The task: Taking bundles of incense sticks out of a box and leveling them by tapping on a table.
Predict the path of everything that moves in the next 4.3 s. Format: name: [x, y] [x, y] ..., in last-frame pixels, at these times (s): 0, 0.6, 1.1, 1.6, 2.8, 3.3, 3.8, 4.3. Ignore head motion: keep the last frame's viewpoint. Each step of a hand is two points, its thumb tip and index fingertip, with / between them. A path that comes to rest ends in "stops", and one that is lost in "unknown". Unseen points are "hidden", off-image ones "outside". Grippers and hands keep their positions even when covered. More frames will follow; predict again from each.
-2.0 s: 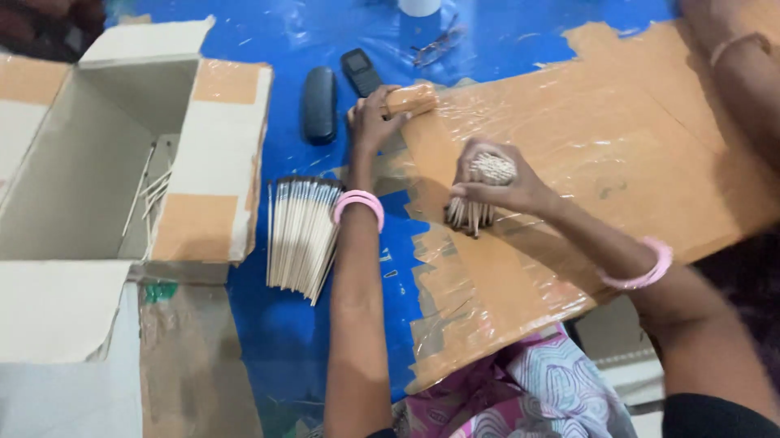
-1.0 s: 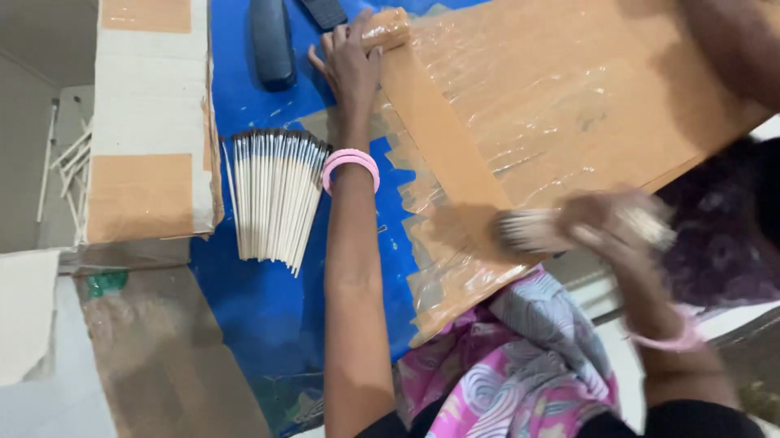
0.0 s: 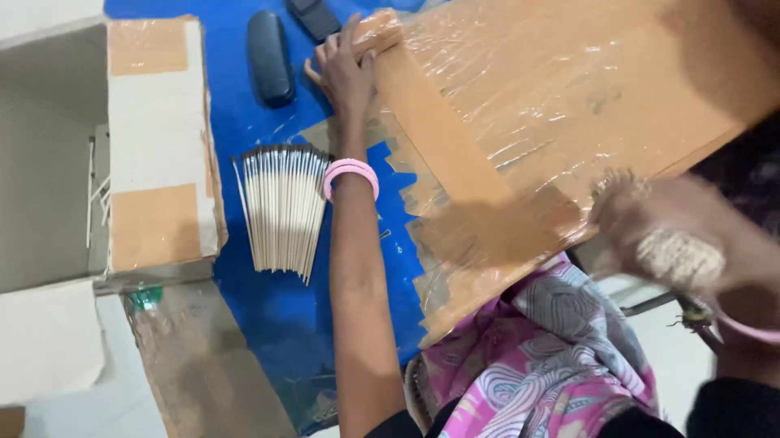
bundle of dark-tipped wooden sticks: [652, 229] [536, 180] [581, 195] [554, 51] [505, 41] [548, 24] [532, 24] [532, 24]
bundle of dark-tipped wooden sticks: [284, 209] [284, 209] [284, 209] [284, 209] hidden hidden hidden [262, 162]
roll of brown packing tape: [374, 33] [382, 42] [375, 39] [373, 42] [370, 56] [370, 47] [371, 37] [371, 37]
left hand: [373, 61]/[358, 24] [377, 67]/[360, 27] [373, 67]/[357, 26] [376, 60]/[360, 25] [383, 67]/[371, 37] unknown
right hand: [561, 271]/[550, 257] [533, 171]/[533, 159] [565, 199]/[579, 186] [522, 72]/[522, 44] [451, 87]/[453, 31] [477, 70]/[481, 11] [442, 87]/[446, 83] [454, 59]/[451, 52]

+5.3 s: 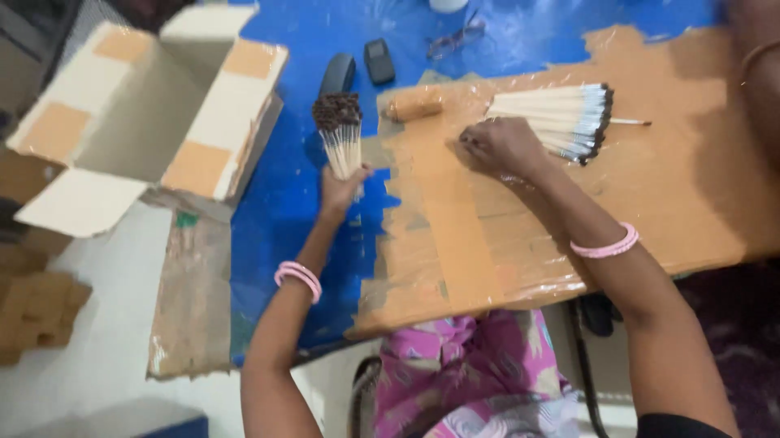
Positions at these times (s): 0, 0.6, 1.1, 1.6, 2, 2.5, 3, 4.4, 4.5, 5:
bundle of dark-tipped wooden sticks: [341, 144] [481, 124] [495, 150] [499, 147] [501, 160] [456, 170] [439, 115] [542, 241] [479, 163] [487, 150]
roll of brown packing tape: [413, 106] [413, 106] [413, 106] [414, 103] [415, 101] [428, 96] [414, 88] [418, 85] [422, 86] [420, 77]
left hand: [367, 168]/[364, 163] [458, 150]/[456, 124] [517, 176]/[501, 136] [450, 104]/[460, 79] [423, 107]/[419, 84] [432, 115]/[430, 86] [425, 97]/[415, 72] [422, 101]/[409, 69] stops
right hand: [462, 140]/[466, 137] [461, 144]/[465, 125] [465, 129]/[481, 122] [470, 128]/[476, 120] [480, 141]/[488, 133] [427, 162]/[431, 149] [431, 83]/[437, 89] [498, 237]/[497, 224] [456, 166]/[461, 153] [486, 136]/[483, 135]

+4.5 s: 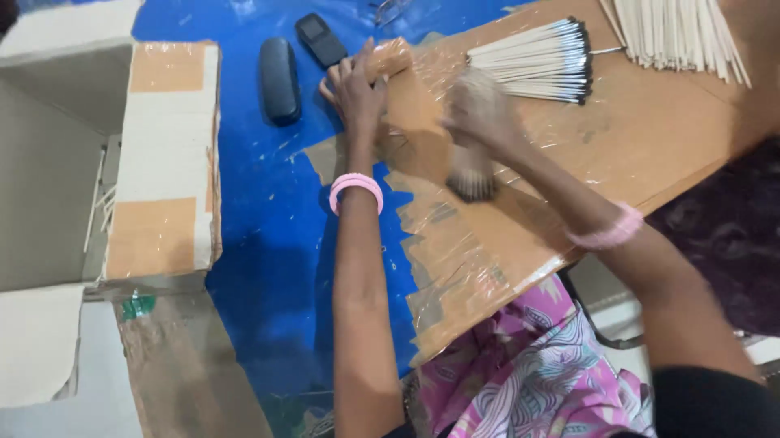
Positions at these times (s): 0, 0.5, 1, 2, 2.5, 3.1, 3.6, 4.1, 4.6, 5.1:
bundle of dark-tipped wooden sticks: [475, 134] [479, 118] [465, 111] [613, 203] [440, 133] [581, 296] [407, 112] [559, 294] [556, 215] [544, 250]
left hand: [380, 74]/[363, 36] [383, 71]/[365, 34] [385, 72]/[369, 33] [389, 87]/[372, 59] [383, 81]/[364, 48] [380, 77]/[362, 46] [375, 76]/[358, 47] [374, 82]/[354, 48] [377, 83]/[358, 49] [381, 87]/[361, 55]
right hand: [462, 143]/[460, 127] [485, 103]/[477, 103] [454, 101]/[451, 101] [545, 230]/[559, 216] [415, 117]/[422, 107] [564, 295]/[558, 284] [377, 77]/[390, 60] [539, 331]/[559, 314] [571, 217]/[581, 196] [514, 263]/[527, 249]

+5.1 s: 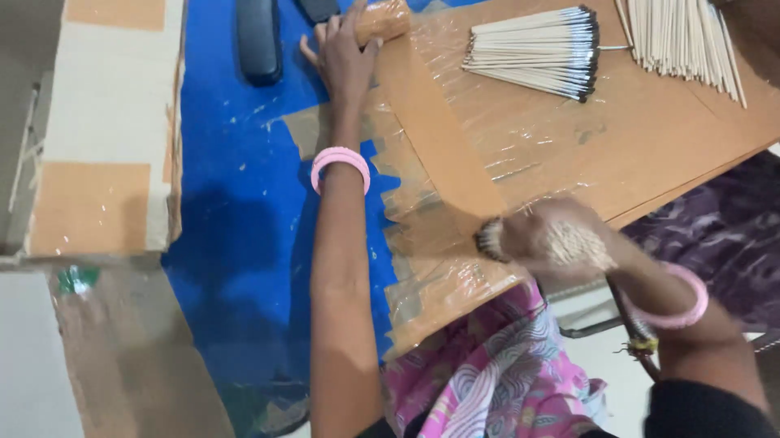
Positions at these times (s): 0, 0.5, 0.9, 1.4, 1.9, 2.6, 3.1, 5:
bundle of dark-tipped wooden sticks: [542, 243] [399, 48] [625, 262] [371, 29] [567, 287] [390, 38] [562, 228] [495, 120]
roll of brown packing tape: [379, 22] [361, 23] [376, 14] [341, 11] [369, 15] [356, 7] [369, 17] outside
left hand: [376, 46]/[357, 3] [370, 34]/outside [378, 37]/outside [354, 29]/outside [367, 39]/outside [357, 28]/outside [364, 33]/outside [363, 22]/outside
right hand: [509, 255]/[525, 241] [384, 7]/[392, 10] [588, 279]/[604, 277] [347, 13]/outside [562, 318]/[561, 305] [371, 18]/[376, 12] [536, 234]/[554, 226] [467, 112]/[474, 111]

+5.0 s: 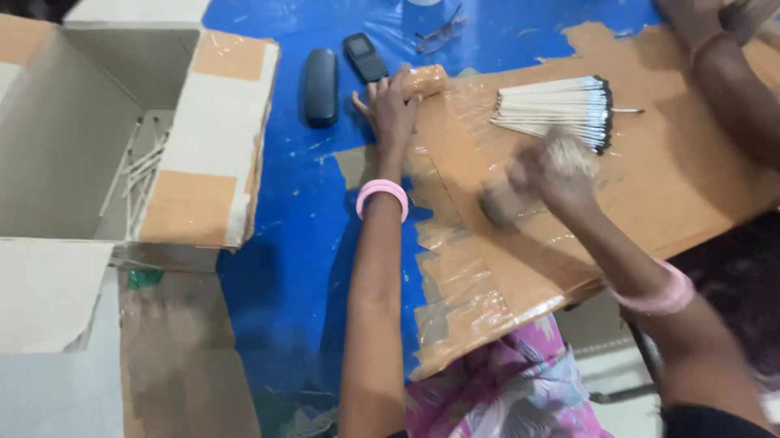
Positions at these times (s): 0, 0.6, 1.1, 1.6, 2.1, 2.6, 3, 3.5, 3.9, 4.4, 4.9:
bundle of dark-tipped wooden sticks: [536, 183] [548, 282] [473, 154] [341, 206] [404, 214] stops
roll of brown packing tape: [419, 82] [420, 83] [411, 86] [423, 86] [432, 89] [475, 134] [495, 180] [548, 235] [550, 241] [478, 131] [490, 107]
left hand: [419, 99]/[408, 65] [418, 100]/[406, 68] [409, 104]/[397, 73] [429, 96]/[401, 57] [429, 93]/[419, 81] [465, 146]/[453, 119] [499, 194]/[487, 165] [553, 248]/[545, 220] [560, 264]/[555, 229] [491, 140]/[466, 120] [497, 127]/[484, 95]
right hand: [510, 174]/[516, 174] [526, 272]/[522, 269] [466, 144]/[471, 134] [325, 264]/[298, 248] [505, 120]/[505, 111] [513, 139]/[513, 128] [526, 185]/[526, 172] [583, 332]/[588, 329] [495, 333]/[494, 307] [609, 418]/[584, 395] [563, 356]/[554, 328]

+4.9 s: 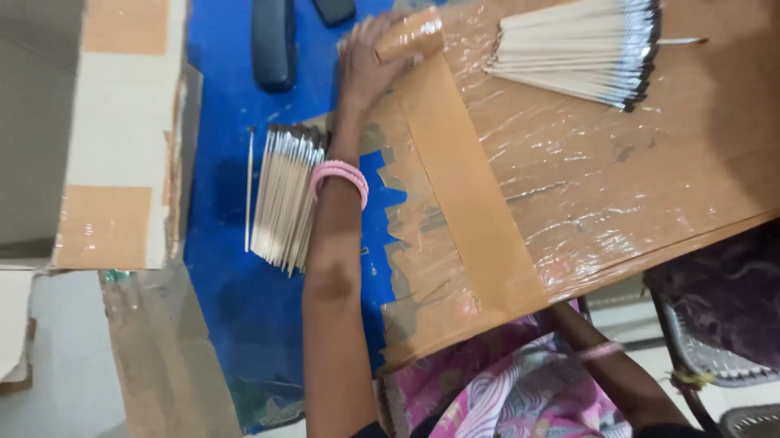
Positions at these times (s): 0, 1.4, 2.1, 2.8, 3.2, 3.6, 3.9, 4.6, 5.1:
bundle of dark-tipped wooden sticks: [575, 51] [598, 18] [478, 119] [363, 39] [583, 340] [423, 123] [376, 52] [433, 133] [452, 251]
roll of brown packing tape: [408, 35] [398, 19] [395, 10] [380, 2] [398, 9] [389, 1] [385, 14] [391, 9] [382, 5]
left hand: [420, 62]/[398, 20] [404, 37]/outside [400, 37]/outside [390, 29]/outside [395, 35]/outside [389, 31]/outside [390, 31]/outside [389, 35]/outside [383, 29]/outside
right hand: [518, 306]/[514, 279] [515, 78]/outside [498, 79]/[514, 38] outside [566, 344]/[567, 326] [457, 75]/[460, 60] [387, 11]/outside [438, 109]/[449, 93] [444, 234]/[450, 223]

